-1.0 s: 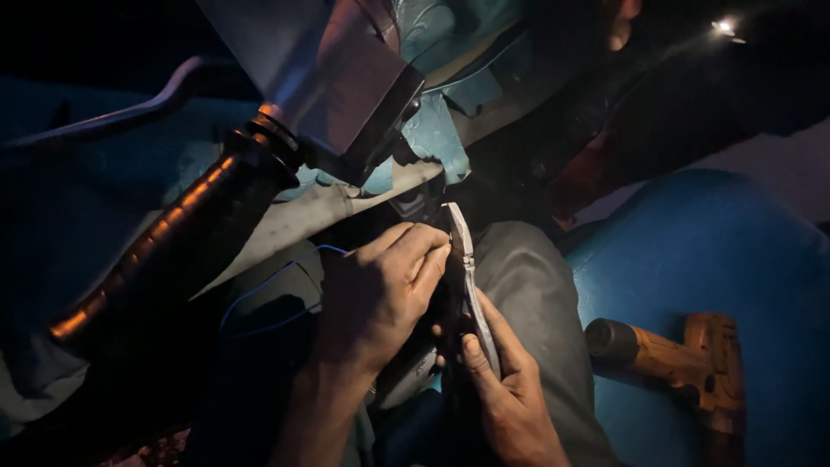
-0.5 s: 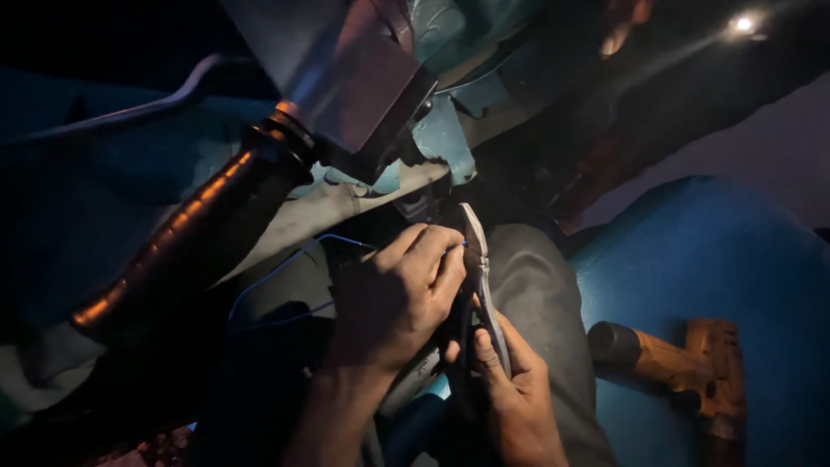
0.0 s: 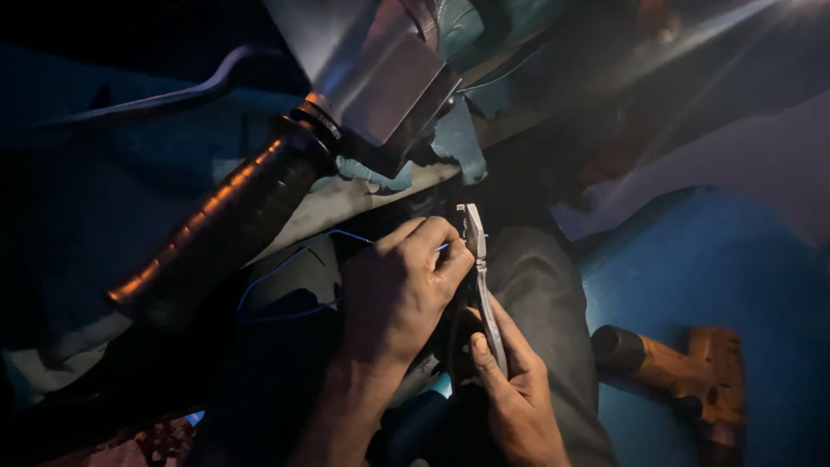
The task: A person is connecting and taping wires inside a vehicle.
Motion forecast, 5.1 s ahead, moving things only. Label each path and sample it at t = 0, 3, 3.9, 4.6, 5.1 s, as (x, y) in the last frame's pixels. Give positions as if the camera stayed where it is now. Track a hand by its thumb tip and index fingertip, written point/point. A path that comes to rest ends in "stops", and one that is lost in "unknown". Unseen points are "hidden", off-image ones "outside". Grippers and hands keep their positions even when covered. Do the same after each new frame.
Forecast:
metal combination pliers: (480, 282) (424, 298) (465, 291) stops
thin blue wire: (240, 314) (298, 238) (232, 310) (212, 320) (216, 320)
left hand: (470, 241)/(451, 248) (419, 264)/(405, 271) (426, 260)/(419, 260) stops
right hand: (475, 337)/(478, 291) (424, 352)/(428, 316) (471, 355)/(466, 305) (472, 353)/(471, 306) (469, 355)/(472, 307)

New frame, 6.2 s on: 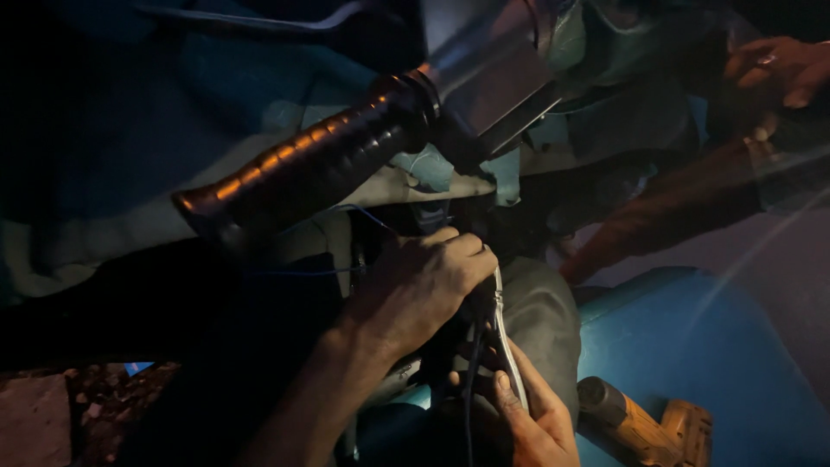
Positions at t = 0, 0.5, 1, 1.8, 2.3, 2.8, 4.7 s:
metal combination pliers: (497, 313) (498, 313) (499, 311) (496, 310) (500, 312) (497, 311) (590, 386)
left hand: (488, 273)/(477, 274) (482, 273)/(472, 276) (485, 274)/(473, 276) (480, 274)/(473, 271) (489, 272)/(478, 270) (493, 276)/(479, 271) (428, 311)/(420, 335)
right hand: (502, 378)/(494, 337) (498, 376)/(492, 341) (495, 382)/(498, 333) (484, 373)/(488, 334) (484, 375)/(494, 327) (476, 376)/(494, 322) (513, 398)/(505, 397)

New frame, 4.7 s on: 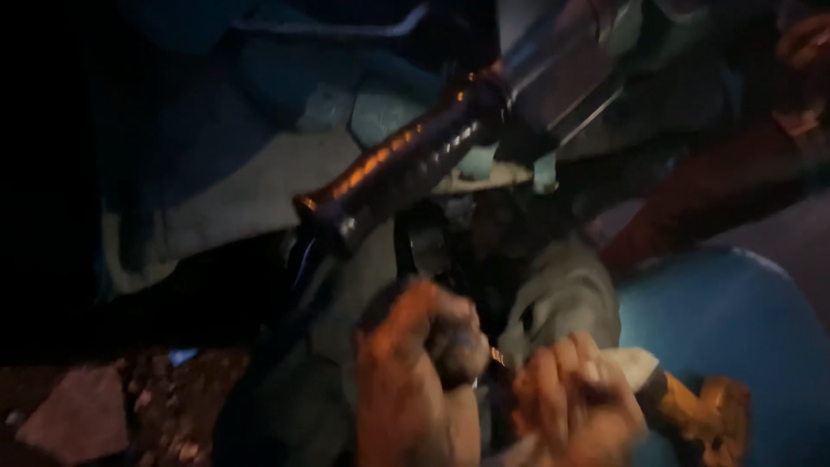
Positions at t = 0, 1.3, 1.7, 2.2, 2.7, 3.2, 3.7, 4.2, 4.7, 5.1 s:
metal combination pliers: (620, 376) (590, 392) (524, 364) (546, 347) (547, 351) (547, 348) (548, 344) (546, 344) (543, 347) (534, 347)
thin blue wire: (298, 282) (461, 243) (451, 240) (348, 332) (352, 334) (355, 331) (359, 328) (356, 324) (359, 325) (354, 294)
left hand: (477, 316)/(470, 339) (527, 284)/(534, 323) (541, 288)/(548, 308) (566, 318)/(555, 351) (568, 326)/(559, 349) (574, 333)/(556, 338) (574, 323)/(568, 303) (573, 319)/(559, 306) (558, 330)/(555, 301) (537, 330)/(541, 306)
right hand: (545, 391)/(536, 390) (560, 432)/(533, 394) (520, 426)/(515, 382) (538, 401)/(530, 351) (537, 402)/(535, 351) (527, 393)/(532, 350) (529, 393)/(534, 345) (526, 392)/(536, 349) (539, 403)/(528, 354) (535, 403)/(523, 356)

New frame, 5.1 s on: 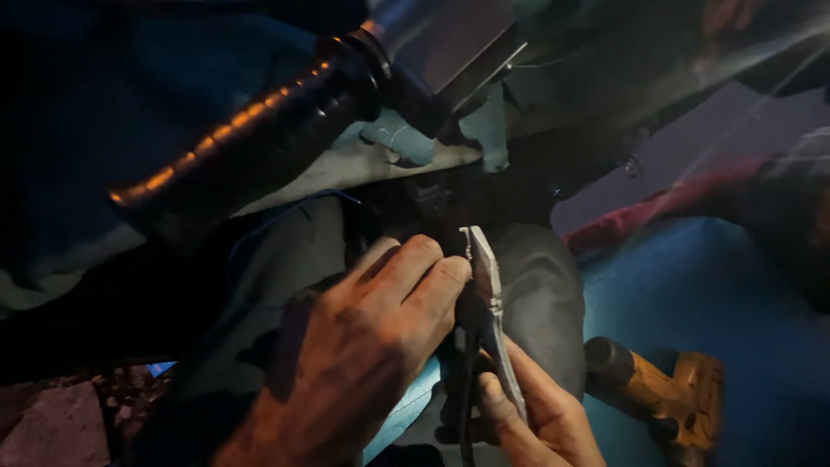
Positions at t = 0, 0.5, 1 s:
thin blue wire: (231, 266) (255, 243) (236, 301)

